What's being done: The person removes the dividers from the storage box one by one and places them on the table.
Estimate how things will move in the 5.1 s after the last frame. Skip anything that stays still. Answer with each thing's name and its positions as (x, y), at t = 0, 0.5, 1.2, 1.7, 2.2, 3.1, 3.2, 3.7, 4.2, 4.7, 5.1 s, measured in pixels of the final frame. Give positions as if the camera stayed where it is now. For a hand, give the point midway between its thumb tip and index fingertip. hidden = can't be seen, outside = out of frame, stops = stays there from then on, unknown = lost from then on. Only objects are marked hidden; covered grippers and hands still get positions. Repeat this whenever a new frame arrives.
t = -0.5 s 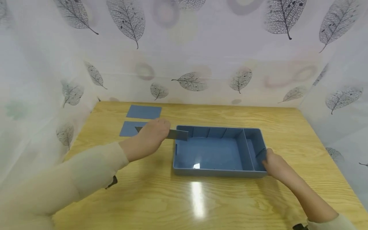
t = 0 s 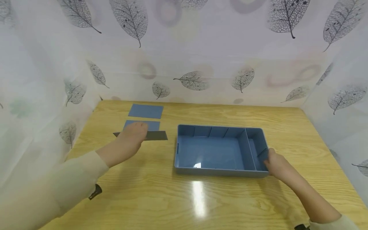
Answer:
blue plastic divider: (141, 136) (130, 139) (129, 146) (132, 148) (133, 148) (136, 149) stops
left hand: (141, 137) (129, 139) (127, 147) (132, 151) (132, 153) (135, 153) (136, 152) (144, 150) (156, 148) (168, 145) (177, 146)

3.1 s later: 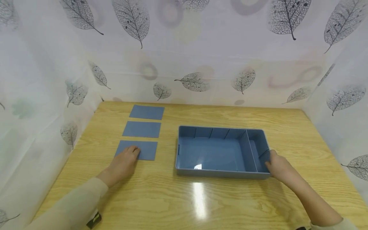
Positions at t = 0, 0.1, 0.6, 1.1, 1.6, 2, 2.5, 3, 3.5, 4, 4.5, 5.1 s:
left hand: (136, 154) (136, 153) (145, 151) (157, 148) (168, 146) (178, 147) (190, 150) (202, 149) (218, 148) (233, 146) (246, 146) (256, 149)

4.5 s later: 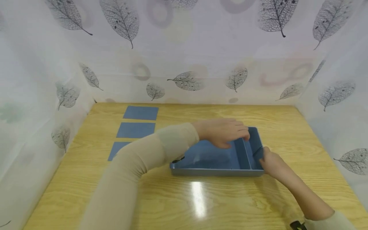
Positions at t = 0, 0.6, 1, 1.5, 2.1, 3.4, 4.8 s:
blue plastic divider: (243, 151) (243, 151) (243, 151) (245, 151) (244, 150) (249, 147) (244, 141)
left hand: (239, 143) (249, 147) (250, 148) (246, 151) (244, 153) (250, 146) (243, 140)

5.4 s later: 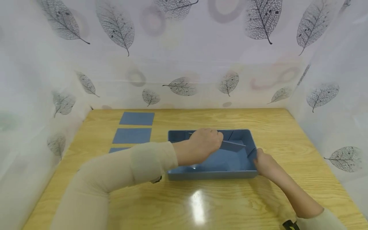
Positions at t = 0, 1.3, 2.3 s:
blue plastic divider: (217, 141) (153, 153) (119, 169)
left hand: (211, 144) (151, 152) (120, 171)

